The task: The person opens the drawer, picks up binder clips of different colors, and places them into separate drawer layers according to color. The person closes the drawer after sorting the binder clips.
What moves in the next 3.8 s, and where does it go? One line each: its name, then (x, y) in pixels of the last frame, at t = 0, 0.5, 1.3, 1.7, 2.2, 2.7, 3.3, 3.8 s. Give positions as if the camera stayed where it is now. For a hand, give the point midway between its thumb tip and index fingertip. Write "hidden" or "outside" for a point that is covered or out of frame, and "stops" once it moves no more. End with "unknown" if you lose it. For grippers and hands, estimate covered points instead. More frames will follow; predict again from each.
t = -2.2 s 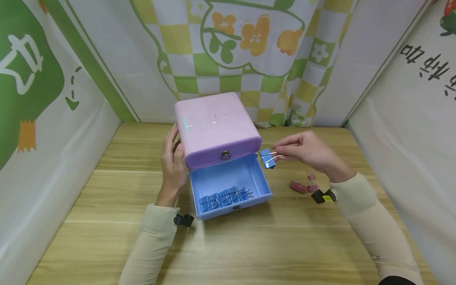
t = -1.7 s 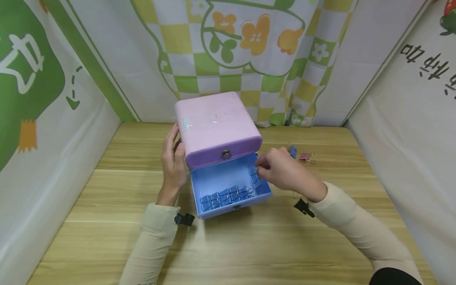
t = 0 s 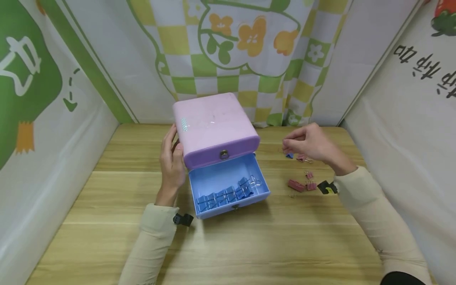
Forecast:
blue binder clip: (290, 155) (290, 155) (290, 155) (290, 157) (282, 163) (274, 159) (272, 153) (257, 162)
right hand: (275, 143) (279, 133) (279, 146) (281, 152) (277, 155) (273, 152) (271, 146) (259, 155)

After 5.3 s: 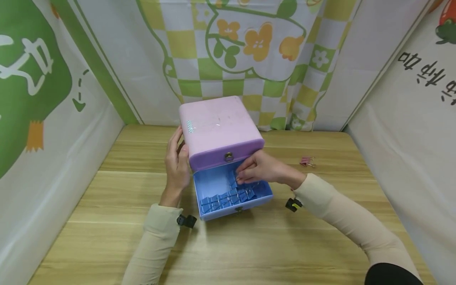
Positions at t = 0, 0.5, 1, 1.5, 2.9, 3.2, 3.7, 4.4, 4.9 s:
light blue plastic drawer: (232, 189) (232, 189) (232, 189) (232, 189) (229, 177) (228, 173) (227, 170) stops
right hand: (232, 174) (245, 168) (261, 202) (246, 217) (225, 188) (224, 181) (221, 177) (221, 179) (226, 185)

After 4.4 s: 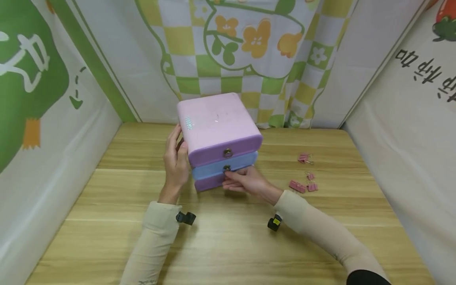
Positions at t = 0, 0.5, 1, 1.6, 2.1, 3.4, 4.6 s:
purple plastic drawer: (220, 181) (220, 181) (226, 179) (226, 180) (228, 185) (230, 197) (230, 197)
left hand: (178, 134) (178, 138) (190, 156) (194, 153) (193, 153) (174, 137) (177, 128)
right hand: (220, 176) (225, 183) (221, 181) (221, 183) (224, 194) (246, 219) (288, 182)

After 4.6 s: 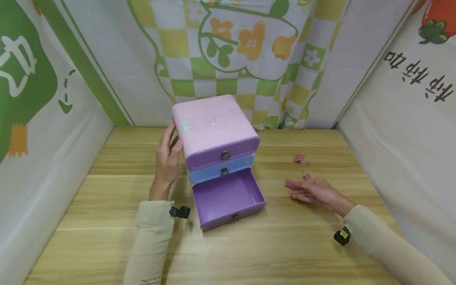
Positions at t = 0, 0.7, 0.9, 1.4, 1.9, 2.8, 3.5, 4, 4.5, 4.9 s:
large pink binder clip: (291, 184) (279, 177) (274, 174) (262, 182) (262, 182) (264, 170) (216, 199) (205, 214) (210, 212) (210, 212)
right hand: (285, 183) (278, 174) (275, 173) (263, 170) (253, 176) (263, 169) (220, 194) (207, 208) (221, 196) (256, 172)

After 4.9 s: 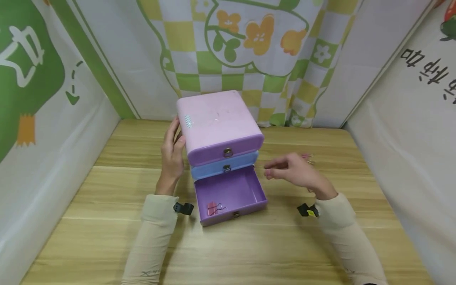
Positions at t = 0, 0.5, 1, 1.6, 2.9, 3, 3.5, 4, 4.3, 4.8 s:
large pink binder clip: (306, 156) (306, 156) (305, 158) (301, 158) (246, 184) (242, 188) (225, 201) stops
right hand: (259, 170) (307, 156) (304, 157) (301, 158) (249, 180) (244, 183) (225, 193) (229, 189) (250, 179) (299, 173)

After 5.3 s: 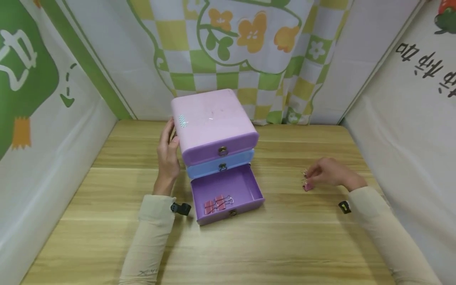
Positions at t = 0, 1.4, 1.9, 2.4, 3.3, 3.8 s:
medium pink binder clip: (309, 187) (243, 175) (220, 186) (219, 191) stops
right hand: (298, 180) (244, 172) (219, 183) (218, 186) (272, 166) (296, 166)

